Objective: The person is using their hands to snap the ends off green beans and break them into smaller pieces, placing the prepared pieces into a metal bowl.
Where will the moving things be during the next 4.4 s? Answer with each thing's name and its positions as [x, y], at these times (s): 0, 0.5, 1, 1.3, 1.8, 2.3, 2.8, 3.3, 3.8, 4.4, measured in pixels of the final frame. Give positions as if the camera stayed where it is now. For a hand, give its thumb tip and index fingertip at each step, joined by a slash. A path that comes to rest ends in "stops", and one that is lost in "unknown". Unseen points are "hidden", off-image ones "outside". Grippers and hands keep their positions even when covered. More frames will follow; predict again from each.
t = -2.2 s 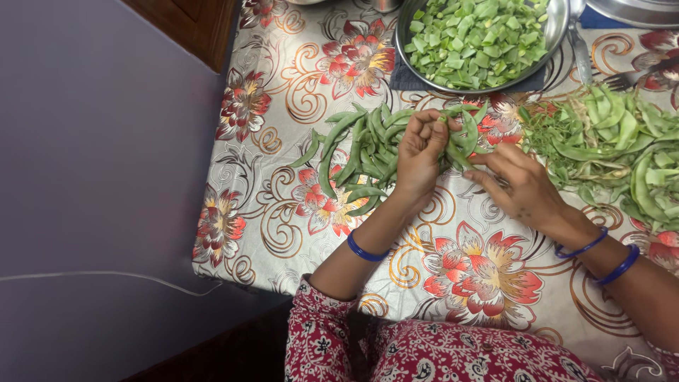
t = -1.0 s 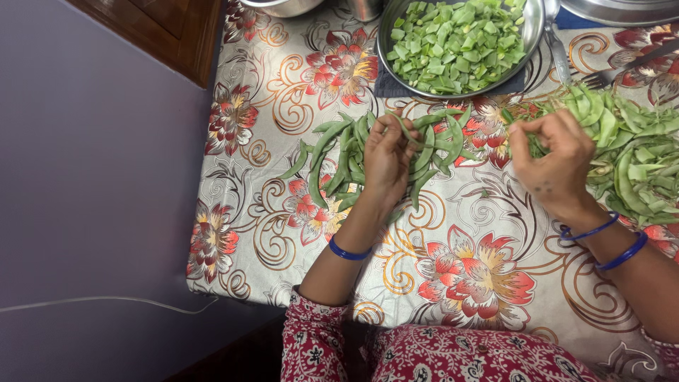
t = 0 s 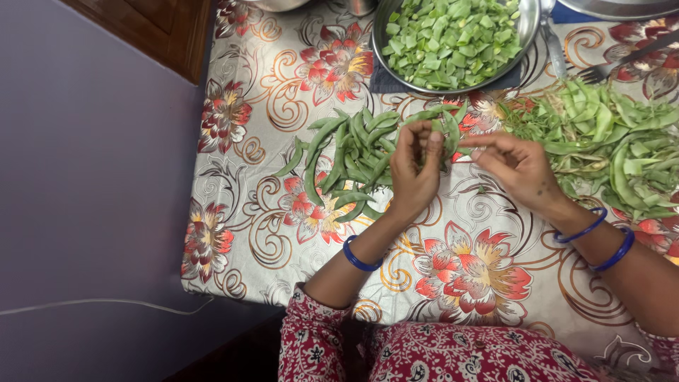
flat green bean pod: [436, 140] [432, 141] [466, 154] [473, 164] [484, 162] [478, 162] [486, 161] [479, 163] [485, 170] [483, 153]
left hand: [439, 135]/[436, 129] [431, 137]/[427, 131] [472, 159]/[467, 146] [477, 165]/[478, 159] [479, 169]/[486, 158] [476, 166]/[477, 163] [476, 163]/[486, 162] [475, 163]/[478, 158] [482, 178]/[480, 178] [477, 163]/[486, 155]
right hand: [477, 159]/[465, 145] [465, 201]/[446, 191] [484, 148]/[479, 140] [482, 156]/[483, 156] [514, 127]/[495, 132] [485, 156]/[484, 155] [513, 133]/[504, 144] [486, 154]/[485, 153] [487, 157]/[490, 164] [509, 126]/[492, 134]

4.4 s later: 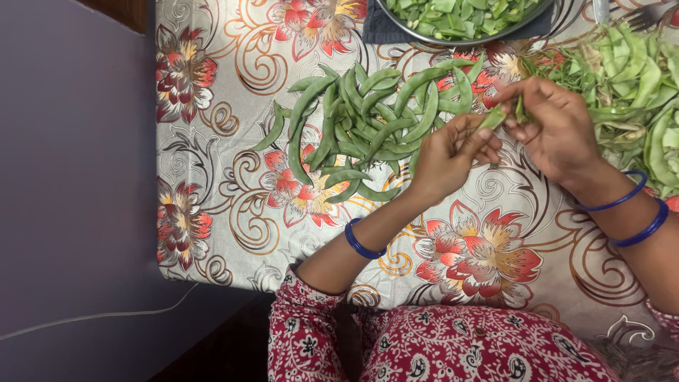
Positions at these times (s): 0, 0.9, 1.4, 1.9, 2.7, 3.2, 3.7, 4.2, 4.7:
flat green bean pod: [494, 119] [502, 127] [505, 132] [531, 58] hidden hidden hidden hidden hidden
pile of whole green beans: [364, 121] [364, 121] [364, 121] [364, 121] [364, 121] [364, 121] [364, 121] [364, 121] [360, 136]
left hand: [486, 131]/[496, 121] [485, 130]/[497, 148] [501, 146]/[497, 126] [511, 165]/[500, 159] [493, 160]/[510, 134] [474, 139]/[478, 116] [451, 110]/[447, 108] [473, 147]/[487, 125] [427, 112]/[428, 77]
right hand: [530, 86]/[508, 96] [516, 102]/[515, 111] [508, 97]/[491, 109] [535, 82]/[513, 36] [506, 88]/[486, 73] [496, 146]/[503, 112] [472, 180]/[470, 125] [519, 133]/[551, 62] [501, 132]/[497, 118]

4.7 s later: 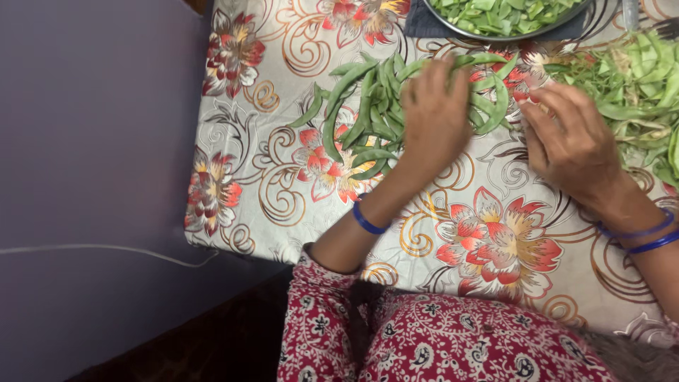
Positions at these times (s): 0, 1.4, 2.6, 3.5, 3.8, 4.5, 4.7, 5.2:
flat green bean pod: hidden hidden [433, 51] [502, 64] [528, 83] [527, 111] [524, 116] [519, 116]
pile of whole green beans: [395, 109] [429, 109] [462, 109] stops
left hand: [459, 101]/[464, 67] [372, 96]/[365, 54] [424, 51]/[424, 37] [492, 51]/[484, 48] [517, 70]/[518, 61] [520, 134]/[532, 121] [517, 135]/[535, 124] [525, 110]/[524, 105]
right hand: [529, 121]/[527, 105] [518, 137]/[508, 123] [517, 146]/[503, 129] [539, 125]/[539, 103] [544, 116]/[535, 105] [543, 130]/[534, 116] [545, 132]/[532, 120] [569, 105]/[556, 95]

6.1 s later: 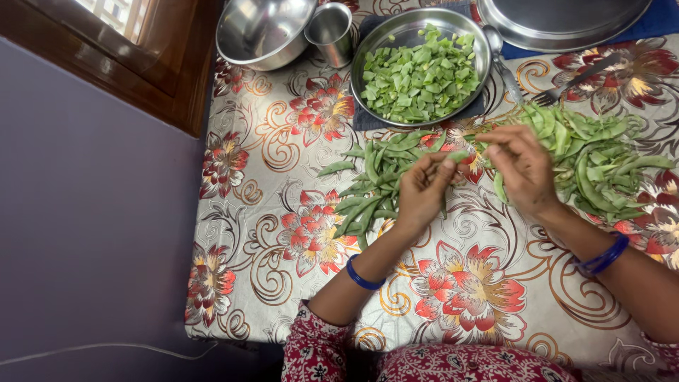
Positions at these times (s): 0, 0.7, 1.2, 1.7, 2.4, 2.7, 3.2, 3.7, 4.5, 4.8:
flat green bean pod: [450, 164] [466, 188] [452, 186] [455, 180] [463, 195] [449, 176] [445, 181] [467, 197] [467, 206] [467, 182]
left hand: [451, 163]/[458, 157] [470, 179]/[479, 176] [465, 181]/[464, 178] [468, 179]/[464, 164] [474, 192]/[463, 191] [461, 173]/[456, 166] [462, 184]/[464, 180] [483, 206]/[479, 212] [481, 201]/[472, 186] [472, 186]/[473, 175]
right hand: [496, 151]/[486, 144] [479, 167]/[471, 165] [490, 171]/[477, 169] [484, 162]/[473, 161] [489, 161]/[489, 164] [477, 163]/[471, 153] [478, 180]/[471, 168] [479, 174]/[474, 160] [530, 122]/[530, 118] [544, 113]/[541, 109]

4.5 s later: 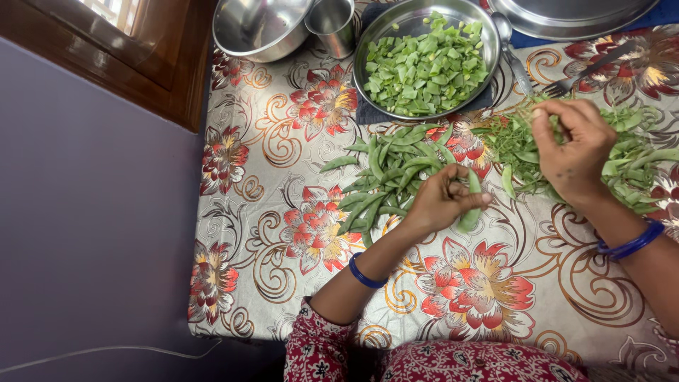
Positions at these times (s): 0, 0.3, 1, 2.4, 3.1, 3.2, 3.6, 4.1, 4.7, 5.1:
flat green bean pod: [472, 202] [473, 177] [467, 179] [442, 147] [463, 176] [464, 178] [470, 183] [468, 185] [470, 170] [468, 177]
left hand: [487, 197]/[477, 180] [478, 181]/[479, 170] [479, 183]/[478, 170] [439, 152]/[443, 135] [461, 167]/[472, 166] [464, 166]/[471, 169] [474, 177]/[469, 166] [469, 176]/[467, 168] [463, 175]/[465, 172] [459, 174]/[460, 172]
right hand: [539, 115]/[539, 110] [555, 105]/[551, 101] [484, 171]/[483, 161] [535, 115]/[561, 100] [473, 174]/[470, 155] [478, 172]/[475, 155] [482, 171]/[477, 156] [481, 169]/[473, 159] [483, 167]/[475, 162] [478, 172]/[472, 167]

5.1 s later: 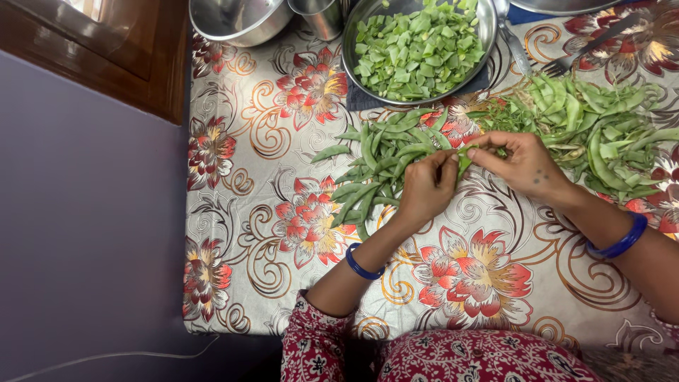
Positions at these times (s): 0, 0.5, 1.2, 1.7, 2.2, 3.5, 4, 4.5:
left hand: [454, 158]/[455, 156] [462, 171]/[461, 150] [456, 162]/[460, 143] [453, 161]/[456, 141] [458, 166]/[461, 141] [457, 164]/[452, 149] [456, 156]/[453, 146] [455, 157]/[461, 132]
right hand: [473, 155]/[467, 150] [486, 151]/[469, 142] [471, 150]/[472, 177] [471, 162]/[463, 174] [477, 156]/[464, 162] [474, 168]/[470, 165] [467, 159]/[460, 173] [474, 158]/[459, 157]

